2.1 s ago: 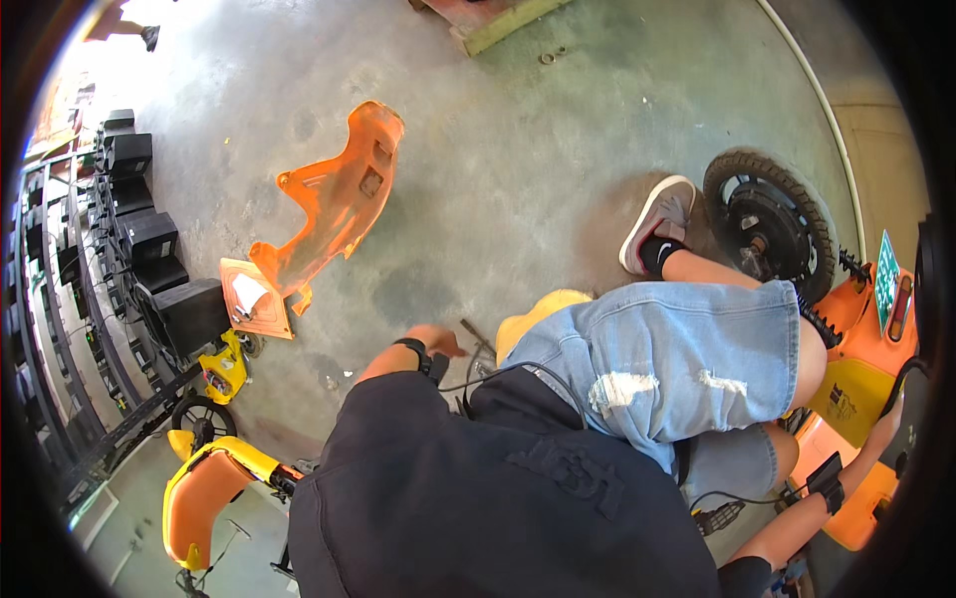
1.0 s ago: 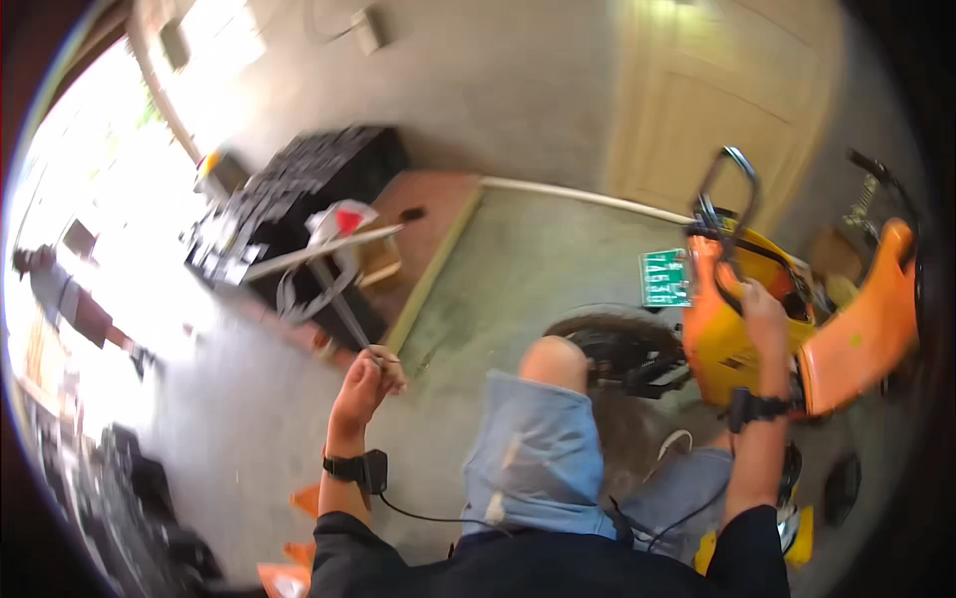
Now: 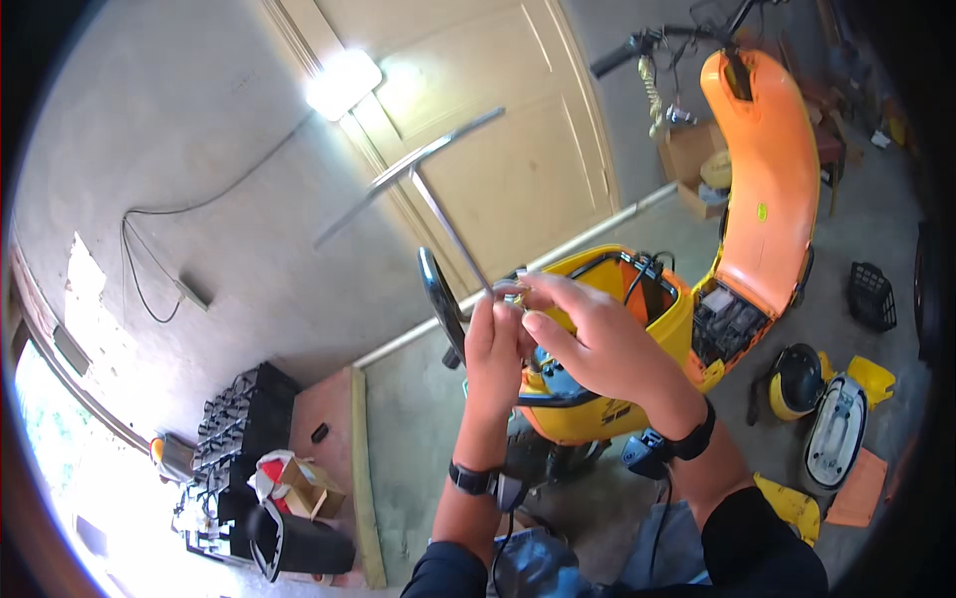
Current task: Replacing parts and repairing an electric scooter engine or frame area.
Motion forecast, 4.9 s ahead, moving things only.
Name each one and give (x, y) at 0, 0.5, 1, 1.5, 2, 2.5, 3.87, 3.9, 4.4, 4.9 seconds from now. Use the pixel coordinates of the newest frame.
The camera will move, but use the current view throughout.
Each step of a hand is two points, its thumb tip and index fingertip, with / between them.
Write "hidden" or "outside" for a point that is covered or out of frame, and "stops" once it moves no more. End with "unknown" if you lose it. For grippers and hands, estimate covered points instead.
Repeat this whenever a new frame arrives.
metal T-handle socket wrench: (456, 239) (484, 242) (484, 244) (439, 237) (435, 239) (439, 247) (519, 265) stops
left hand: (500, 299)/(521, 289) (514, 297)/(529, 288) (513, 302)/(526, 285) (515, 311)/(517, 289) (512, 307)/(509, 284) (509, 312)/(510, 296) (539, 313)/(556, 328) (539, 313)/(555, 327) (546, 316)/(557, 331) (531, 311)/(550, 336)
right hand: (535, 320)/(529, 283) (525, 315)/(519, 287) (516, 322)/(512, 294) (513, 333)/(514, 313) (507, 318)/(512, 308) (516, 320)/(519, 312) (402, 210)/(423, 186) (399, 207)/(434, 195) (387, 186)/(452, 208) (407, 199)/(459, 198)

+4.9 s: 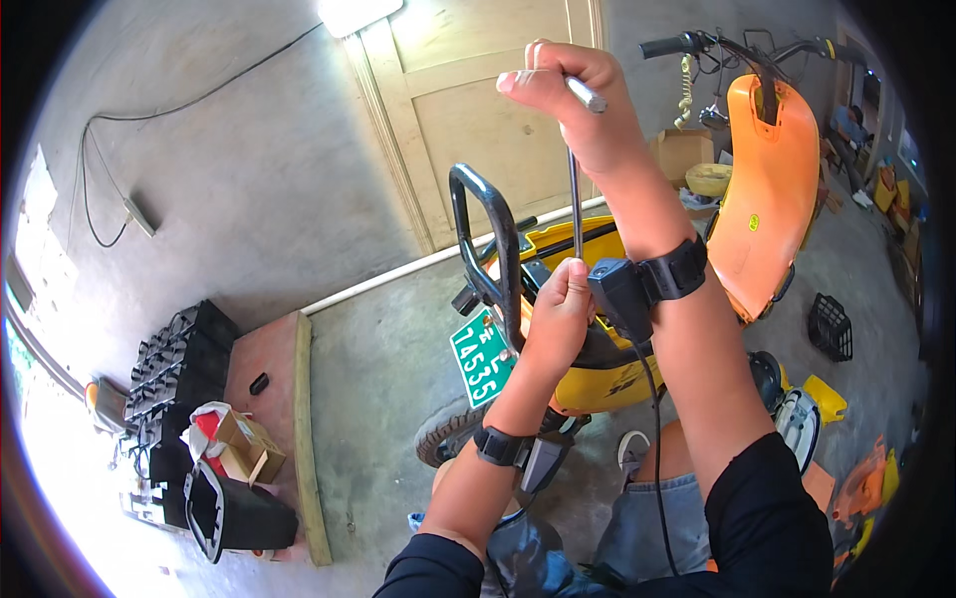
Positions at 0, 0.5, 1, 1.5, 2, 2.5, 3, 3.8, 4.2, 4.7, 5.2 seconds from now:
metal T-handle socket wrench: (575, 202) (577, 201) (578, 210) (576, 211) (578, 204) (580, 183) (581, 234) (582, 247) (598, 192) (609, 183) (597, 179)
left hand: (578, 257)/(589, 289) (583, 257)/(590, 285) (585, 257)/(593, 286) (592, 260)/(595, 285) (587, 259)/(594, 281) (592, 256)/(596, 282) (595, 273)/(602, 262) (595, 251)/(603, 276) (602, 252)/(609, 275) stops
right hand: (502, 84)/(563, 103) (506, 78)/(568, 104) (526, 52)/(535, 90) (528, 46)/(534, 97) (532, 56)/(521, 70) outside (567, 168)/(556, 135) (579, 135)/(580, 128) (599, 91)/(589, 78) (590, 72)/(589, 65) (592, 90)/(586, 83)

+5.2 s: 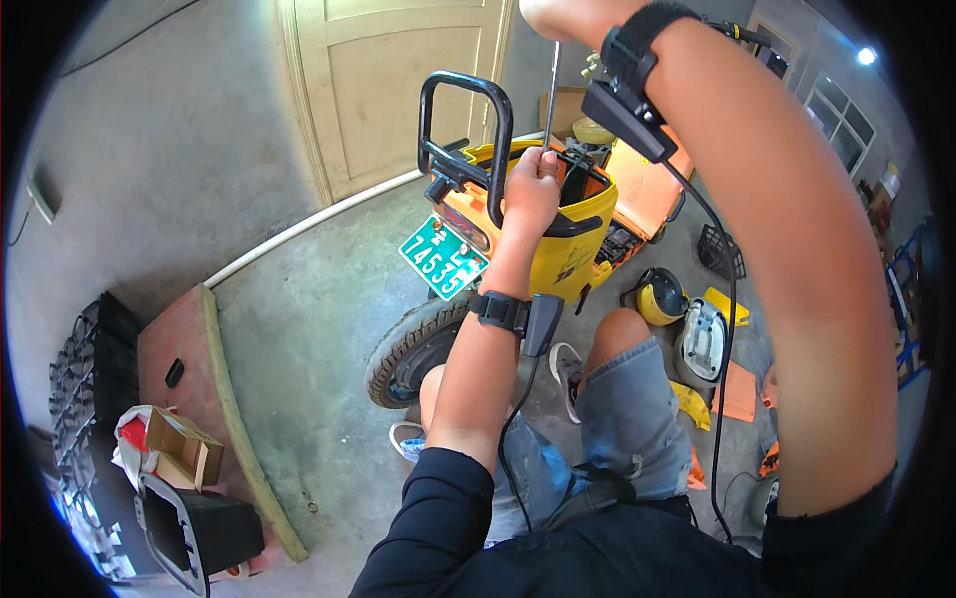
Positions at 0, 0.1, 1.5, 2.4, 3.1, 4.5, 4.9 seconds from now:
right hand: (565, 28)/(557, 24) (568, 32)/(563, 29) (540, 21)/(565, 16) (534, 13)/(552, 23) (620, 10)/(578, 23) (537, 6)/(549, 32) (571, 31)/(565, 52)

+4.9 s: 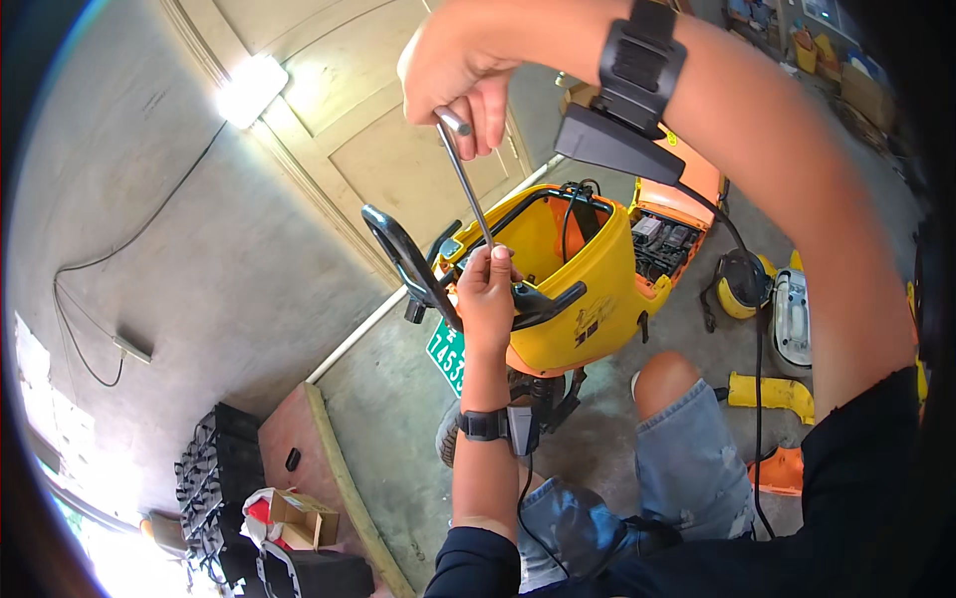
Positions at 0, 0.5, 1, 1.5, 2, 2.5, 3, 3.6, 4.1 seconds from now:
metal T-handle socket wrench: (468, 190) (452, 211) (447, 210) (466, 233) (409, 191) (467, 221) (455, 194) (486, 197) (488, 187)
left hand: (501, 247)/(512, 257) (497, 248)/(505, 257) (501, 251)/(512, 256) (507, 251)/(518, 260) (497, 241)/(501, 236) (492, 245)/(510, 251) (480, 244)/(510, 256) (509, 249)/(524, 264) (512, 243)/(523, 259)
right hand: (428, 115)/(445, 134) (379, 153)/(398, 125) (375, 113)/(368, 164) (370, 126)/(352, 199) (422, 210)/(412, 189) (388, 136)/(384, 116) (382, 90)/(398, 128) (423, 67)/(470, 102) (424, 115)/(463, 114)

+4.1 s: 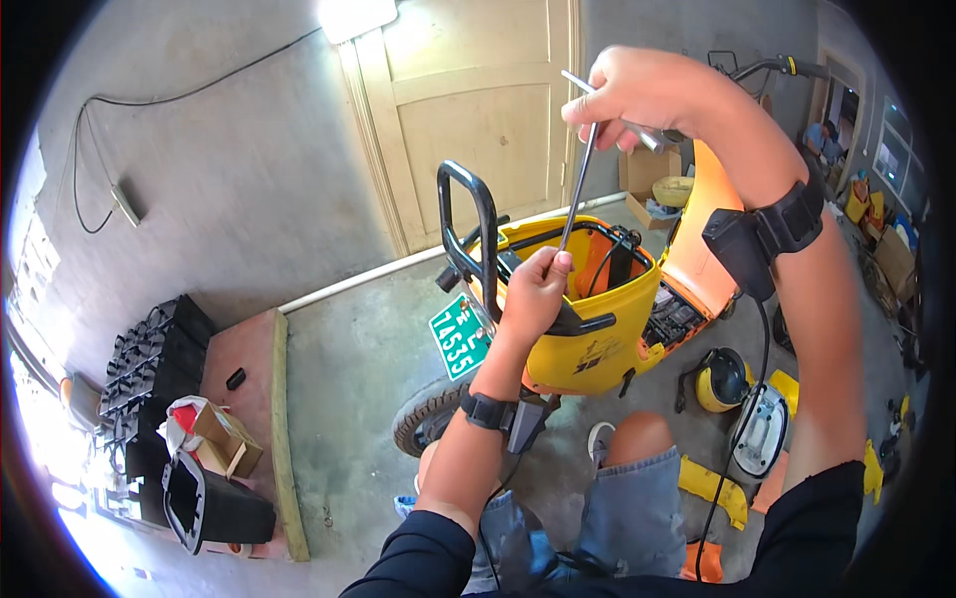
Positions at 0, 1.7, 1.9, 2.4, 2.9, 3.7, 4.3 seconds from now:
metal T-handle socket wrench: (578, 194) (556, 186) (566, 207) (570, 191) (565, 203) (552, 186) (580, 176)
right hand: (568, 106)/(595, 123) (571, 53)/(587, 100) (563, 69)/(594, 103) (570, 114)/(574, 124) (539, 78)/(535, 93) (552, 143)/(550, 185) (567, 213)/(557, 203)

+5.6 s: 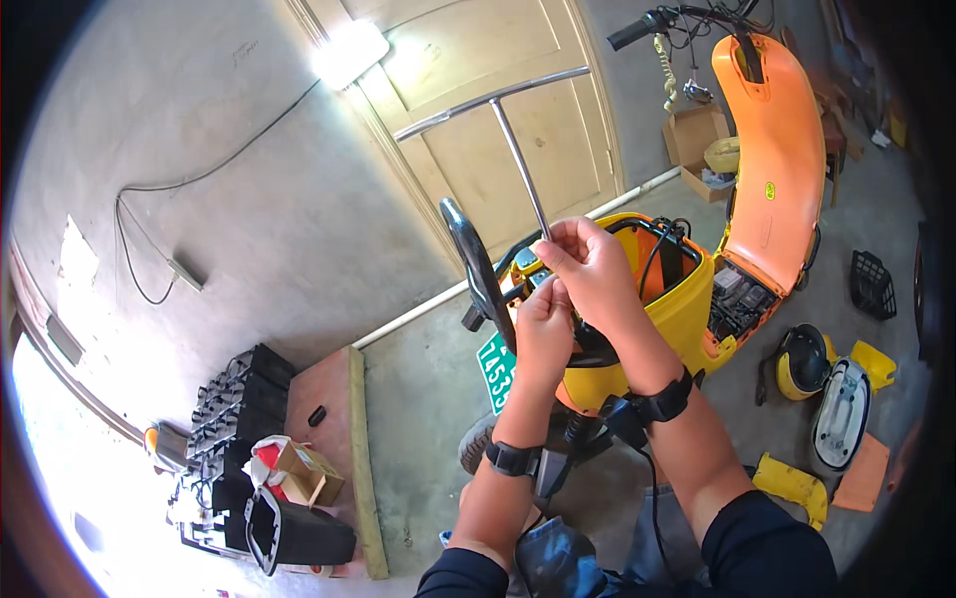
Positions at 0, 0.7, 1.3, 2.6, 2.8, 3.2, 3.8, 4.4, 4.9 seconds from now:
metal T-handle socket wrench: (527, 182) (531, 188) (545, 181) (522, 195) (524, 190) (535, 181) (542, 183) (565, 178) (569, 167)
left hand: (567, 284)/(578, 282) (576, 287)/(575, 290) (573, 277)/(567, 275) (572, 285)/(561, 282) (575, 283)/(564, 277) (561, 277)/(569, 272) (572, 285)/(573, 271) (583, 288)/(579, 267) (577, 329)/(564, 330)
right hand: (541, 244)/(546, 240) (549, 240)/(547, 241) (554, 231)/(543, 237) (551, 235)/(540, 251) (550, 231)/(541, 240) (553, 237)/(544, 237) (549, 238)/(546, 227) (555, 236)/(544, 216) (569, 227)/(552, 208)

